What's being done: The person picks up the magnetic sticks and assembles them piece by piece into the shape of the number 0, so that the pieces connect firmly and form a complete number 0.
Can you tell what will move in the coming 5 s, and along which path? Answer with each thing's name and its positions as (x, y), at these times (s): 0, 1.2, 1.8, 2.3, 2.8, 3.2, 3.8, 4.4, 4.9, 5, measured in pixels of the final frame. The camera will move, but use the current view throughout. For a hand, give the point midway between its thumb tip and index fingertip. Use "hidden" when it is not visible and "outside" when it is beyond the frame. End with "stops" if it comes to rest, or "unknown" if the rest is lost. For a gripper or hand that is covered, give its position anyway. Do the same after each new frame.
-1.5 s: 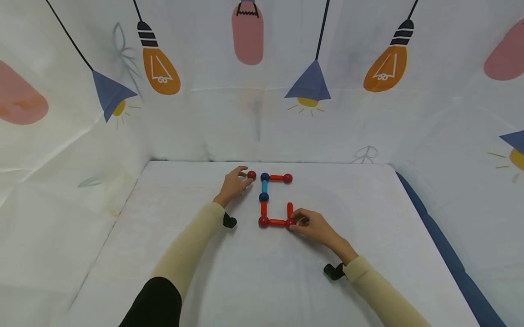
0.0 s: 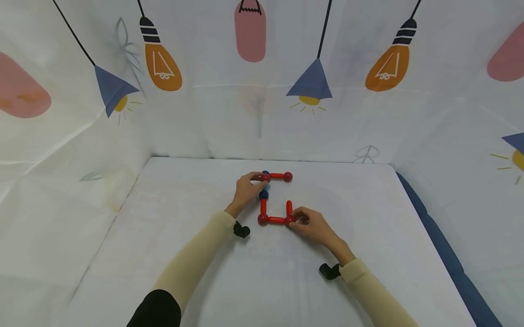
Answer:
red magnetic ball: (265, 178) (284, 193) (284, 195) (286, 195) stops
left hand: (266, 178) (285, 194) (285, 196) (286, 197) (288, 198) (285, 196) (267, 217) (264, 220) stops
right hand: (291, 223) (291, 224) (291, 224) (292, 223) (291, 223) (292, 223) (292, 223) (311, 229) (318, 236) (318, 236)

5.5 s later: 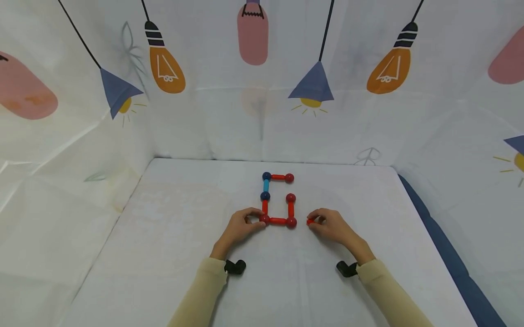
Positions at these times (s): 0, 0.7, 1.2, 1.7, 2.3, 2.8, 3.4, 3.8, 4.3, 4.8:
red magnetic stick: (314, 220) (306, 203) (299, 198) (293, 189) stops
right hand: (311, 225) (302, 205) (298, 194) (295, 186) stops

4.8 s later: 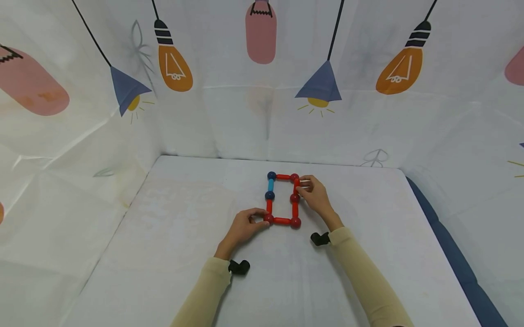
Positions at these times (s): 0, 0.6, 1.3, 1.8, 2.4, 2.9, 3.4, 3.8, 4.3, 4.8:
red magnetic ball: (295, 198) (295, 198) (295, 198) (295, 198) (295, 198) (295, 198) (295, 198) (292, 197) (287, 194) (284, 193)
red magnetic stick: (296, 187) (295, 188) (295, 188) (294, 187) (295, 188) (294, 187) (294, 188) (293, 187) (287, 183) (285, 182)
red and blue magnetic stick-and-ball assembly: (282, 198) (282, 198) (282, 198) (282, 198) (282, 198) (282, 198) (282, 198) (281, 197) (275, 194) (273, 192)
left hand: (269, 221) (269, 221) (269, 221) (269, 221) (269, 221) (269, 221) (269, 221) (268, 220) (262, 216) (259, 213)
right hand: (299, 185) (299, 184) (298, 185) (298, 186) (298, 186) (298, 186) (299, 193) (295, 196) (290, 192) (287, 190)

